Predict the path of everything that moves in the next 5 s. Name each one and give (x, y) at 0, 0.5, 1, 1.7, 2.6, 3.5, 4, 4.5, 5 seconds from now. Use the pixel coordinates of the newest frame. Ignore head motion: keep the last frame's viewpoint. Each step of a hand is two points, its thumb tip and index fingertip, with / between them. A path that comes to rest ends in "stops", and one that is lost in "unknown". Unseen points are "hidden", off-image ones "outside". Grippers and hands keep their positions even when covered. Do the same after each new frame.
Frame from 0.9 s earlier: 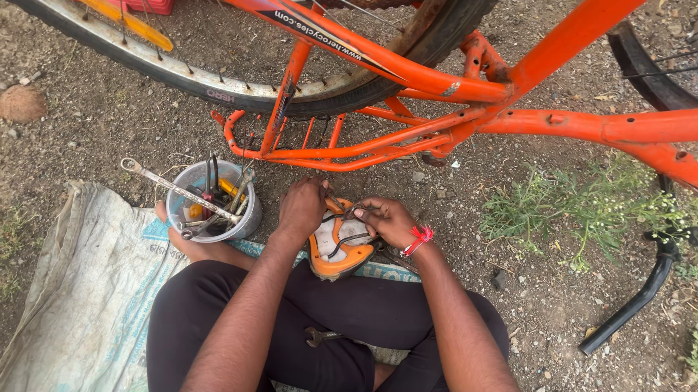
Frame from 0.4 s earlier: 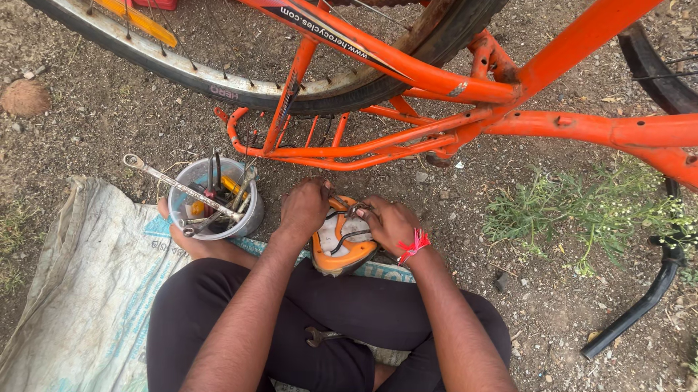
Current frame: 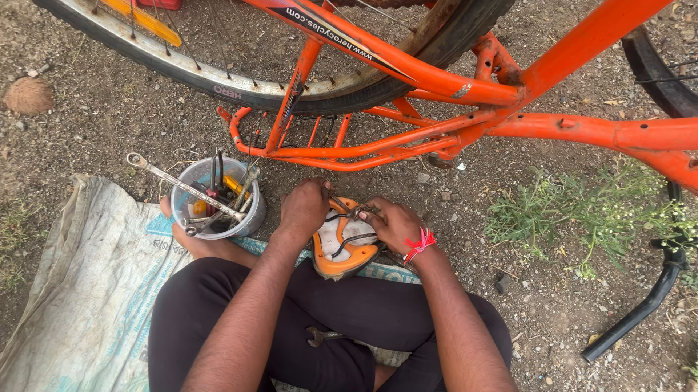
left hand: (326, 186)/(323, 189) (332, 186)/(328, 190) (341, 180)/(342, 189) (347, 182)/(347, 186) (347, 216)/(361, 186) (348, 219)/(355, 188) (346, 214)/(356, 193) stops
right hand: (363, 217)/(367, 212) (365, 215)/(363, 208) (361, 219)/(360, 210) (366, 218)/(360, 208) (367, 218)/(363, 207) (373, 218)/(372, 210) (368, 225)/(365, 216) (365, 225)/(365, 218) (374, 232)/(364, 221)

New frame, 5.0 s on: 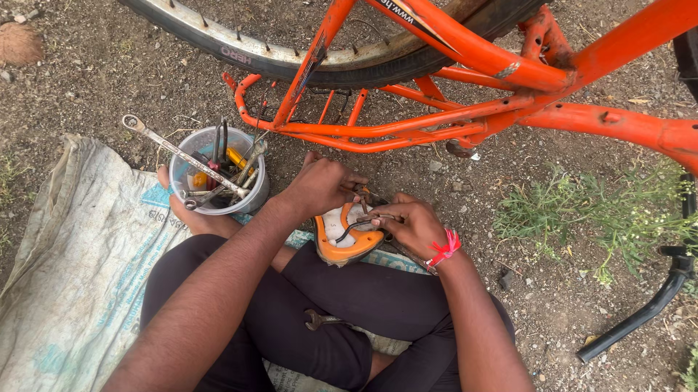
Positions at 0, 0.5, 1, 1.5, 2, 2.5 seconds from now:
left hand: (357, 203)/(362, 185) (360, 206)/(367, 186) (360, 205)/(374, 190) stops

